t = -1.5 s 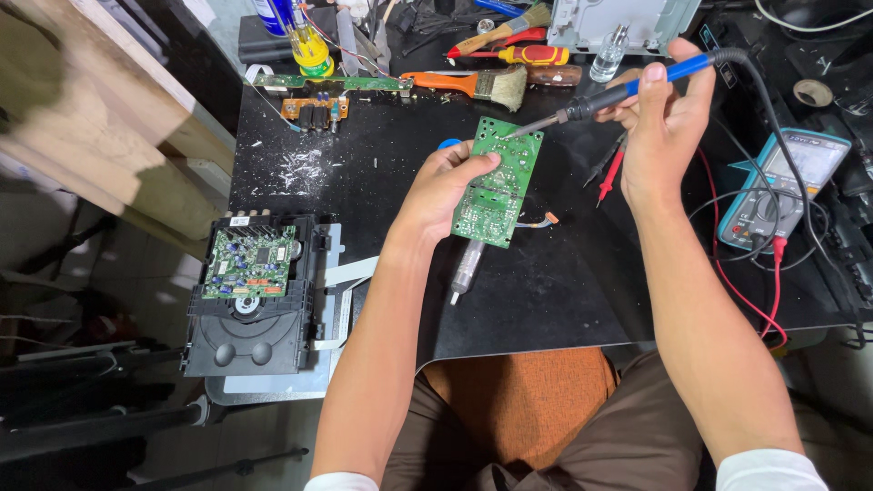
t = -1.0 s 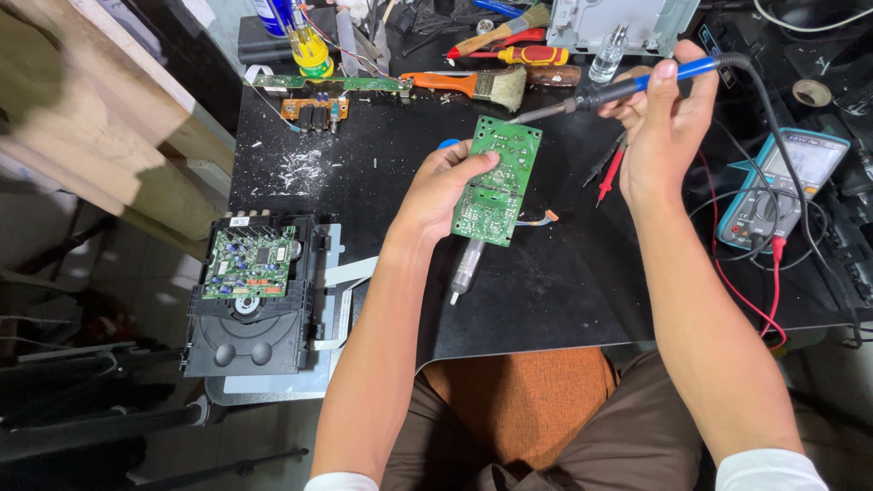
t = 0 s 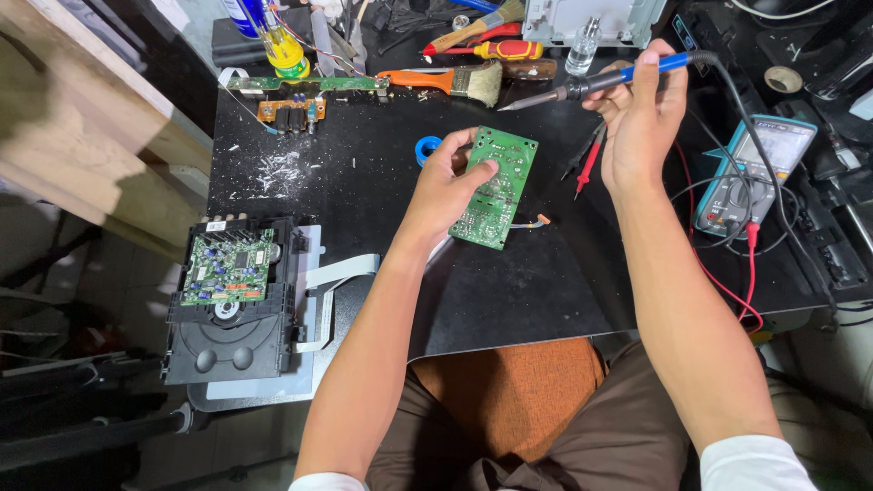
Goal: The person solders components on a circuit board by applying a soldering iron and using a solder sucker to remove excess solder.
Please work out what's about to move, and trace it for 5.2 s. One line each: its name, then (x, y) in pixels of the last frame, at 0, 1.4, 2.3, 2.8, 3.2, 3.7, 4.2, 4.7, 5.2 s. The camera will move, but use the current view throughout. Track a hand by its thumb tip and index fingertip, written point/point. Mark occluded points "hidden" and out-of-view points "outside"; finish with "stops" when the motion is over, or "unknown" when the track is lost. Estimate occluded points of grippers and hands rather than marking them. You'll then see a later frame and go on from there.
right hand: (654, 53)/(646, 46) (639, 61)/(649, 41) (657, 56)/(668, 34) (662, 58)/(667, 38) (650, 62)/(658, 39) (650, 62)/(658, 41) (667, 59)/(671, 39) (686, 52)/(666, 65) (680, 53)/(662, 62)

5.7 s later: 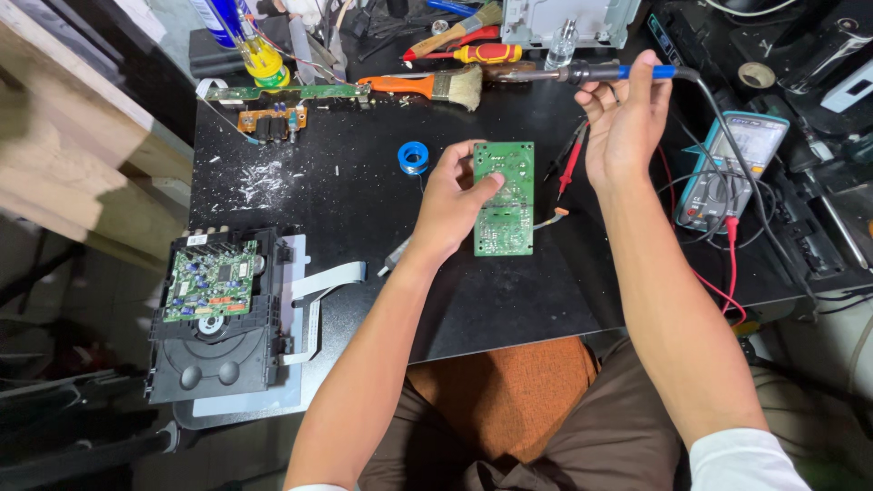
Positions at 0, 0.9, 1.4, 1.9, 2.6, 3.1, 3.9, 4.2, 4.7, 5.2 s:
blue-handled soldering iron: (600, 72) (588, 82) (584, 111) (580, 116) (573, 124) stops
blue solder wire spool: (413, 157) (418, 159) (420, 154) (471, 165) (462, 169) (463, 171) (465, 172) (462, 171) stops
left hand: (500, 178)/(486, 147) (403, 176)/(431, 142) (437, 159)/(429, 135) (473, 164)/(477, 152) (486, 171)/(479, 143) (485, 171)/(478, 148) (486, 173)/(478, 150) (484, 170)/(476, 148) (476, 170)/(470, 147) (475, 175)/(470, 148)
right hand: (651, 55)/(636, 62) (639, 58)/(628, 62) (622, 73)/(628, 59) (608, 80)/(627, 69) (602, 86)/(628, 73) stops

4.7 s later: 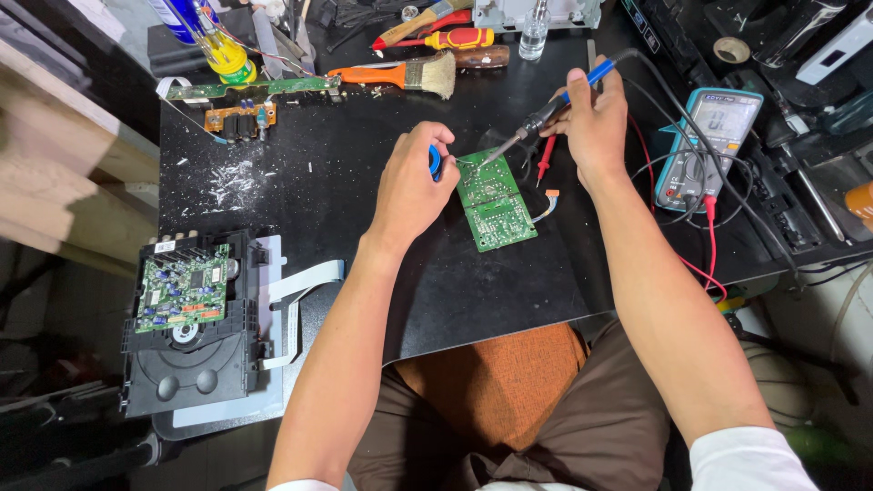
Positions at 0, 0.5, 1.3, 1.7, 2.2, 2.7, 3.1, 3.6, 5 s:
right hand: (576, 71)/(600, 57) (575, 73)/(600, 56) (570, 72)/(592, 58) (569, 72)/(593, 56) (568, 70)/(592, 54) (584, 53)/(604, 37) (578, 62)/(596, 45) (566, 66)/(583, 49) (577, 64)/(594, 51)

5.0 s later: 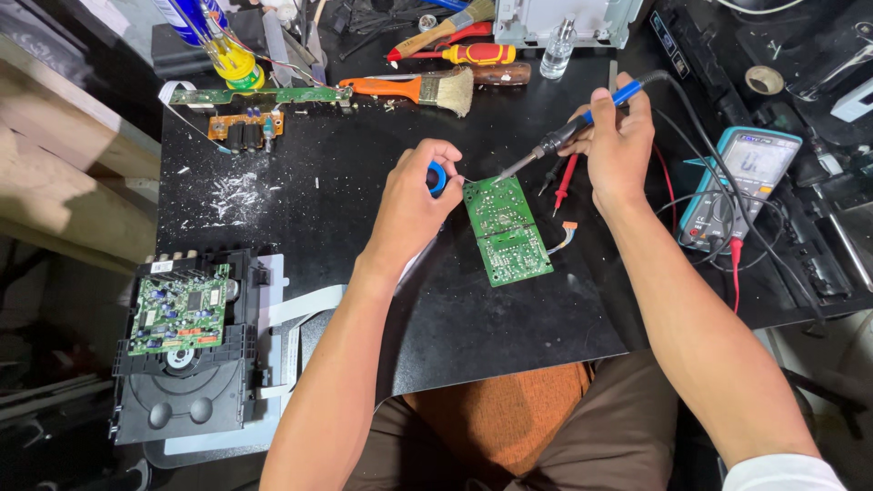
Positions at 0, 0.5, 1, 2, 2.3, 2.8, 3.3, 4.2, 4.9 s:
blue-handled soldering iron: (570, 128) (566, 133) (568, 127) (598, 114) (588, 109) (570, 100) (556, 112) (543, 121) (543, 118)
blue solder wire spool: (435, 179) (456, 183) (446, 179) (434, 180) (439, 179) (439, 174) (450, 185) (457, 190) (458, 189)
left hand: (461, 181)/(455, 155) (478, 187)/(473, 163) (468, 181)/(467, 156) (462, 180)/(454, 167) (468, 185)/(456, 164) (458, 183)/(452, 151) (469, 187)/(470, 168) (473, 190)/(472, 170) (472, 196)/(476, 169)
right hand: (601, 92)/(618, 77) (595, 92)/(612, 78) (598, 87)/(617, 69) (633, 81)/(679, 70) (620, 75)/(657, 56) (594, 76)/(635, 54) (575, 85)/(609, 59) (557, 96)/(587, 66) (557, 91)/(588, 62)

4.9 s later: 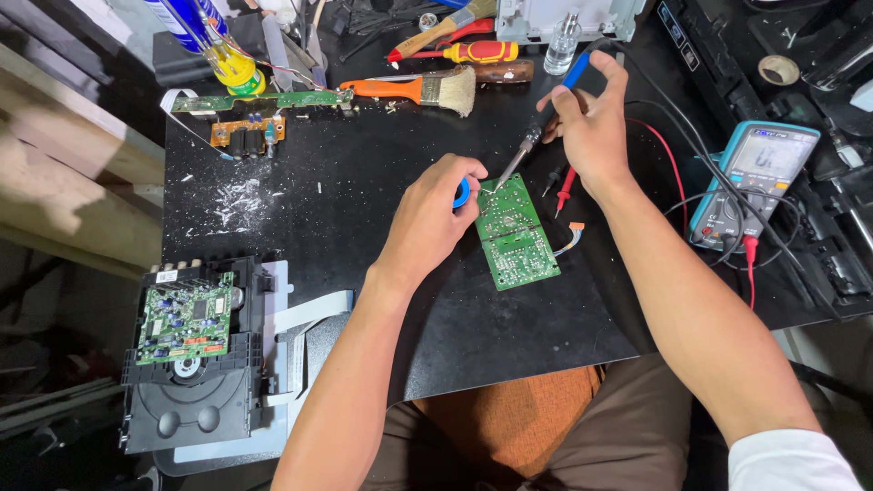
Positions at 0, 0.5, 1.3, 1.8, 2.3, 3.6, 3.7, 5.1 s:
blue solder wire spool: (461, 192) (461, 194) (459, 194) (461, 195) (440, 183) (450, 196) (451, 196) (462, 197)
left hand: (476, 200)/(478, 172) (475, 198)/(477, 172) (477, 199)/(477, 173) (476, 200)/(478, 175) (458, 184)/(457, 158) (472, 205)/(471, 177) (472, 204)/(471, 177) (478, 198)/(477, 176)

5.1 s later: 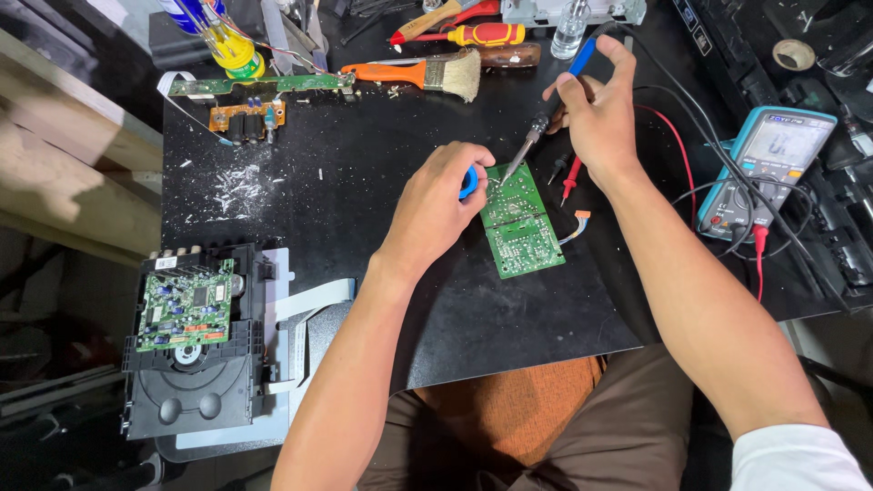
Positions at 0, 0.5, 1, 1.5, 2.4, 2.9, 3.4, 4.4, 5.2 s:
green circuit board: (520, 220) (520, 220) (520, 220) (520, 220) (520, 220) (520, 220) (528, 213) (465, 119) (448, 112)
blue-handled soldering iron: (551, 106) (568, 95) (570, 91) (556, 103) (556, 102) (583, 83) (601, 74) (625, 43) (615, 47)
blue solder wire spool: (469, 181) (398, 154) (398, 167) (399, 173) (388, 177) (388, 177) (388, 177) hidden hidden
left hand: (484, 184)/(484, 160) (408, 167)/(412, 125) (407, 179)/(402, 141) (416, 174)/(405, 145) (491, 216)/(463, 180) (496, 193)/(466, 167) (572, 234)/(483, 155) (484, 171)/(429, 90) (478, 162)/(427, 105)
right hand: (565, 78)/(599, 43) (589, 66)/(624, 36) (590, 65)/(631, 35) (569, 79)/(612, 44) (567, 78)/(610, 41) (606, 59)/(649, 37) (627, 54)/(679, 38) (653, 40)/(657, 34) (645, 46)/(646, 45)

